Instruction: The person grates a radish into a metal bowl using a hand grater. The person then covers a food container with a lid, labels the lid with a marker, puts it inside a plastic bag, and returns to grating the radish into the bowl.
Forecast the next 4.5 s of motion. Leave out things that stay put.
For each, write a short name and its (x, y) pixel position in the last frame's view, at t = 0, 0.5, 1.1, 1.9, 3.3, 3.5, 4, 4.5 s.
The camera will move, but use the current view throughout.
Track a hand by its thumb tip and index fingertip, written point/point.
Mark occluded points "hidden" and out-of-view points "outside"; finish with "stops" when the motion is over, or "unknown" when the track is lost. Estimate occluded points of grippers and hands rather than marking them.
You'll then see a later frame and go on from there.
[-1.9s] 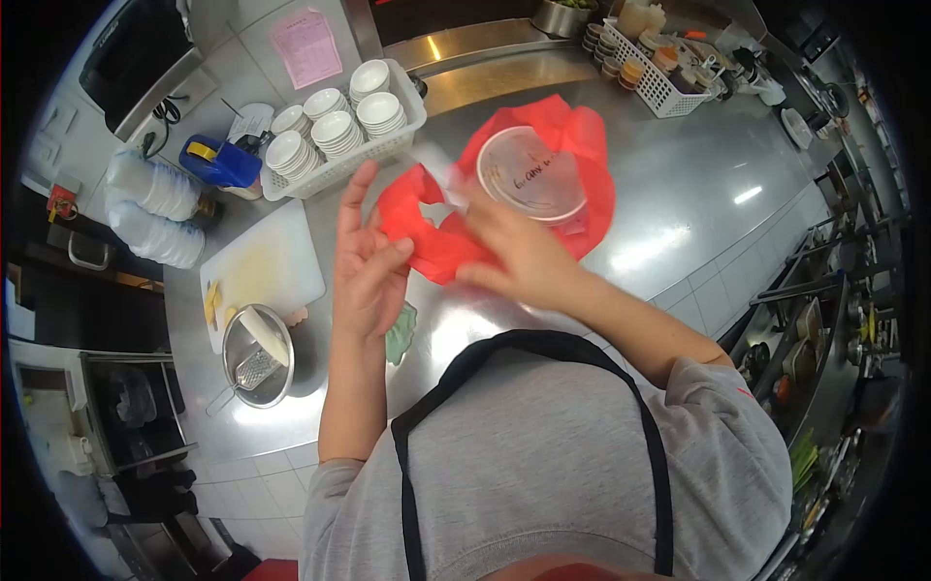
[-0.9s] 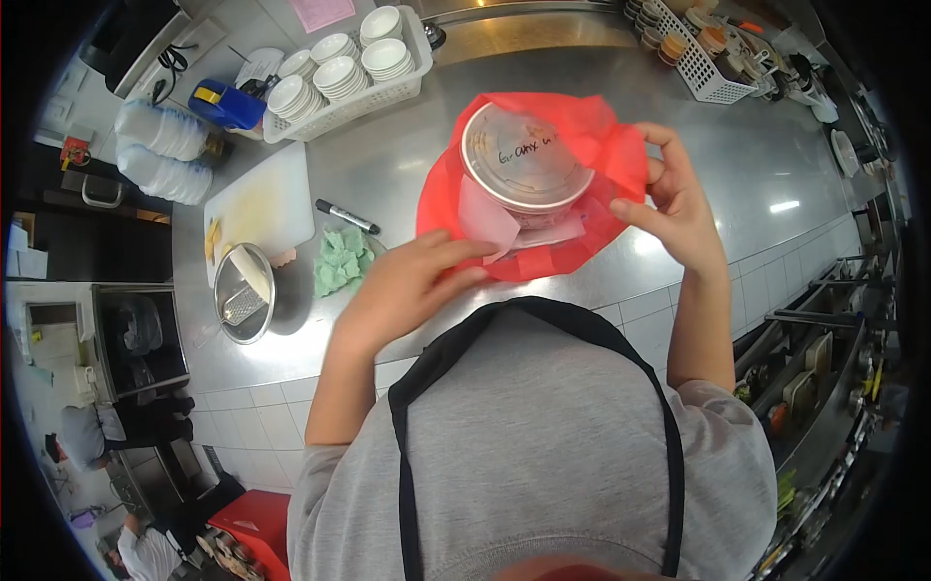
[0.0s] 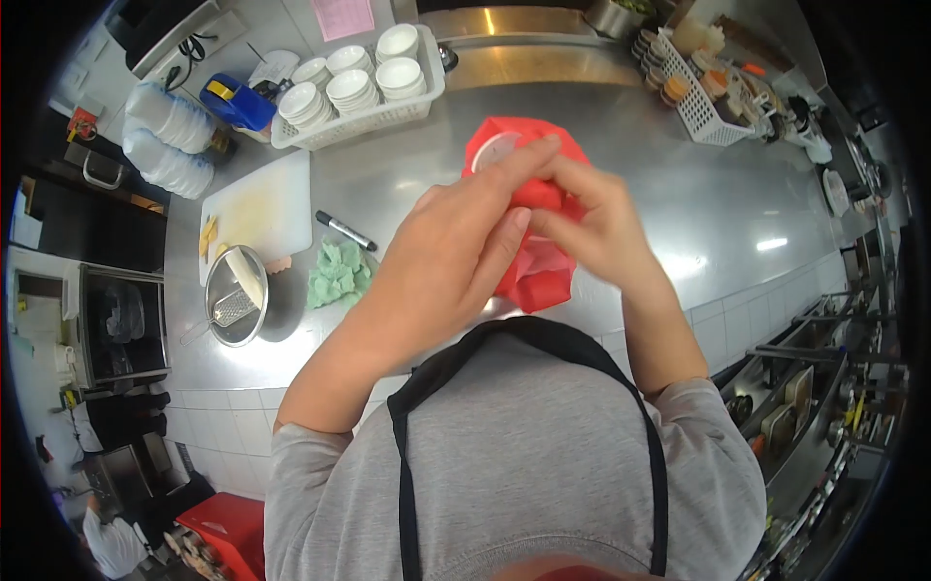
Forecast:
red plastic bag: (529, 211) (523, 50) outside outside hidden hidden hidden hidden
black marker pen: (346, 231) (346, 231) (346, 231) (364, 210) hidden hidden hidden hidden
green cloth: (337, 273) (337, 273) (337, 273) (331, 286) (316, 302) (378, 274) (395, 257) (395, 257)
left hand: (524, 221)/(538, 147) (375, 274)/(368, 251) (378, 297)/(368, 275) (334, 317)/(315, 299) (288, 352)/(277, 342) (293, 354)/(282, 342) (185, 353)/(174, 348) (186, 334)/(175, 316)
right hand: (529, 216)/(516, 171) outside outside (373, 225)/(364, 218) (300, 296)/(298, 290) (381, 292)/(384, 282) (303, 365)/(292, 341) (214, 276)/(215, 255)

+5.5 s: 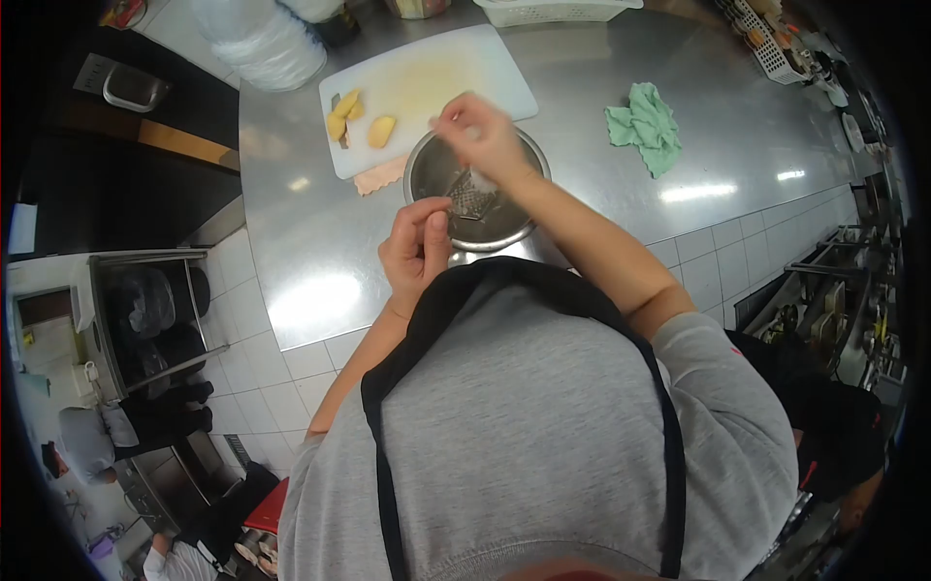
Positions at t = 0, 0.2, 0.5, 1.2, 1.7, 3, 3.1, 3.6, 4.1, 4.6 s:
metal hand grater: (468, 199) (462, 208) (462, 206) (463, 199) (468, 192) (439, 199) (456, 183) (448, 191) (458, 197) (451, 191)
peeled white radish: (474, 145) hidden hidden hidden (471, 158) (439, 167) (454, 143) (449, 154) (449, 158) (441, 158)
left hand: (441, 214)/(443, 204) (437, 209)/(442, 201) (431, 201)/(436, 193) (434, 207)/(441, 205) (439, 199)/(442, 200) (423, 166)/(425, 166) (421, 171)/(423, 171) (412, 167)/(417, 163) (430, 182)/(432, 177) (417, 185)/(419, 177)
right hand: (433, 132)/(444, 129) (423, 138)/(435, 138) (432, 128)/(440, 139) (418, 136)/(432, 150) (439, 99)/(438, 121) (426, 117)/(415, 146) (443, 97)/(438, 128) (444, 98)/(430, 136) (438, 104)/(428, 140) (428, 126)/(424, 150)

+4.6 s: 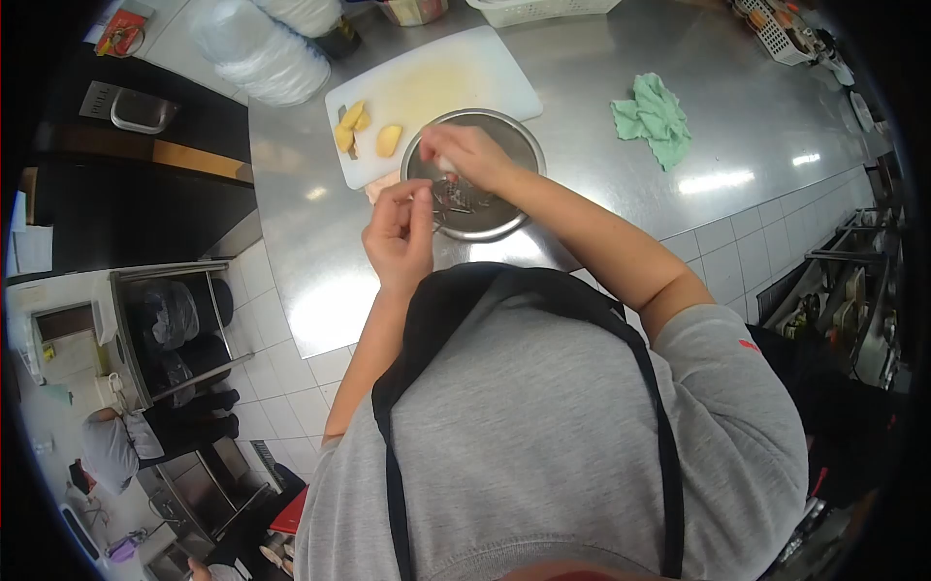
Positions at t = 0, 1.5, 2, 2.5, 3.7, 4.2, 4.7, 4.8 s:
green cloth: (652, 119) (546, 129) (512, 179) (515, 180) (524, 157) stops
metal bowl: (473, 174) (363, 186) (338, 198) (372, 187) (471, 197) (453, 185) stops
metal hand grater: (457, 196) (362, 219) (337, 233) (364, 225) (450, 217) (446, 226) (445, 186) (449, 192)
peeled white radish: (445, 164) (365, 169) (339, 183) (374, 169) (478, 180) (450, 180) (480, 127) (470, 135)
left hand: (419, 194)/(421, 186) (334, 233)/(342, 229) (310, 248)/(317, 250) (334, 235)/(343, 225) (425, 214)/(425, 198) (372, 281)/(377, 245) (476, 238)/(450, 236) (479, 240)/(449, 246)
right hand: (428, 134)/(428, 157) (696, 43)/(664, 20) (577, 183)/(582, 172) (459, 173)/(453, 158) (525, 184)/(528, 148) (451, 199)/(429, 167) (440, 133)/(453, 123) (428, 138)/(439, 137)

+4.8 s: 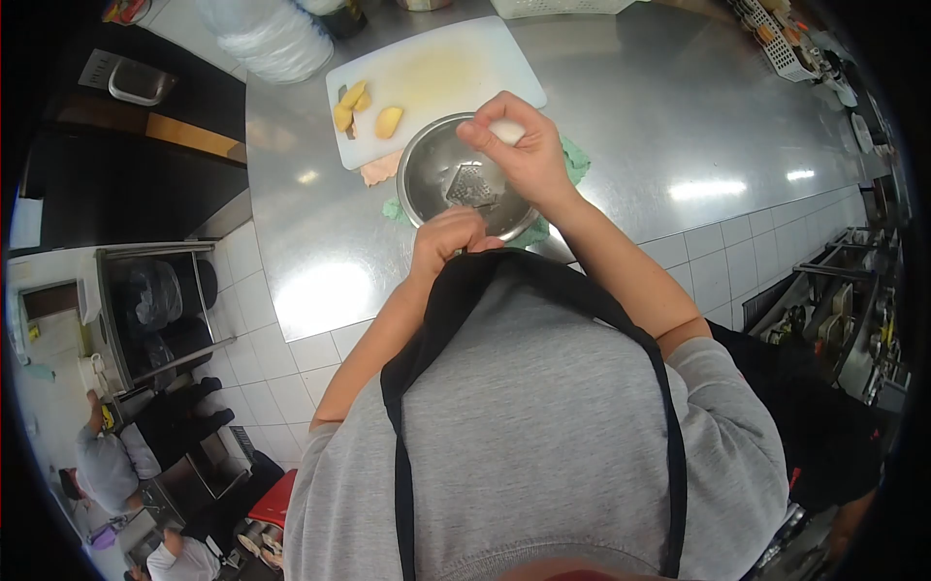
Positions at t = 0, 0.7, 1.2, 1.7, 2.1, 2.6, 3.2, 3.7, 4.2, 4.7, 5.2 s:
metal hand grater: (470, 189) (465, 206) (468, 195) (466, 194) (457, 199) (456, 196) (448, 195) (457, 189) (469, 189) (472, 189) (470, 200)
peeled white radish: (508, 134) (456, 180) (460, 151) (456, 148) (439, 166) (428, 160) (431, 156) (450, 141) (483, 136) (493, 152) (475, 179)
left hand: (507, 246)/(474, 250) (477, 234)/(453, 254) (471, 228)/(451, 245) (465, 232)/(448, 247) (451, 212)/(441, 233) (454, 209)/(440, 229) (439, 220)/(428, 236) (447, 219)/(430, 234) (458, 224)/(443, 240) (466, 228)/(449, 245) (473, 241)/(456, 256)
right hand: (464, 133)/(475, 133) (422, 147)/(442, 183) (433, 116)/(449, 159) (429, 104)/(436, 156) (421, 110)/(431, 169) (409, 109)/(420, 171) (421, 110)/(427, 164) (430, 77)/(425, 133) (488, 74)/(470, 110) (463, 150)/(482, 148) (426, 141)/(451, 170)

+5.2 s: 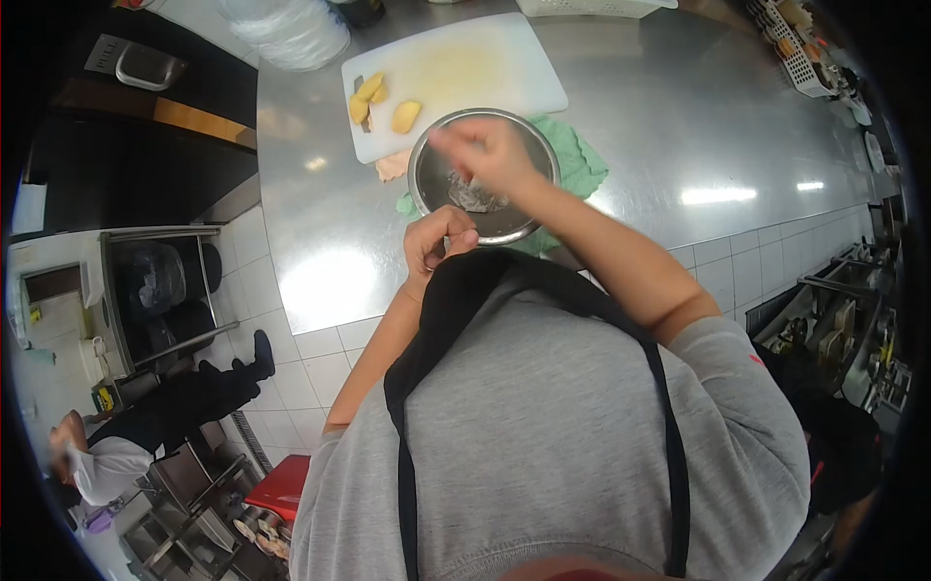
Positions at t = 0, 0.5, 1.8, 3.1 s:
peeled white radish: (480, 171) (465, 186) (491, 158) hidden
left hand: (475, 233)/(457, 247) (489, 241)/(462, 249) (487, 234)/(475, 237) (455, 201)/(461, 231)
right hand: (432, 132)/(456, 162) (420, 136)/(445, 179) (442, 136)/(461, 139) (449, 168)/(442, 158)

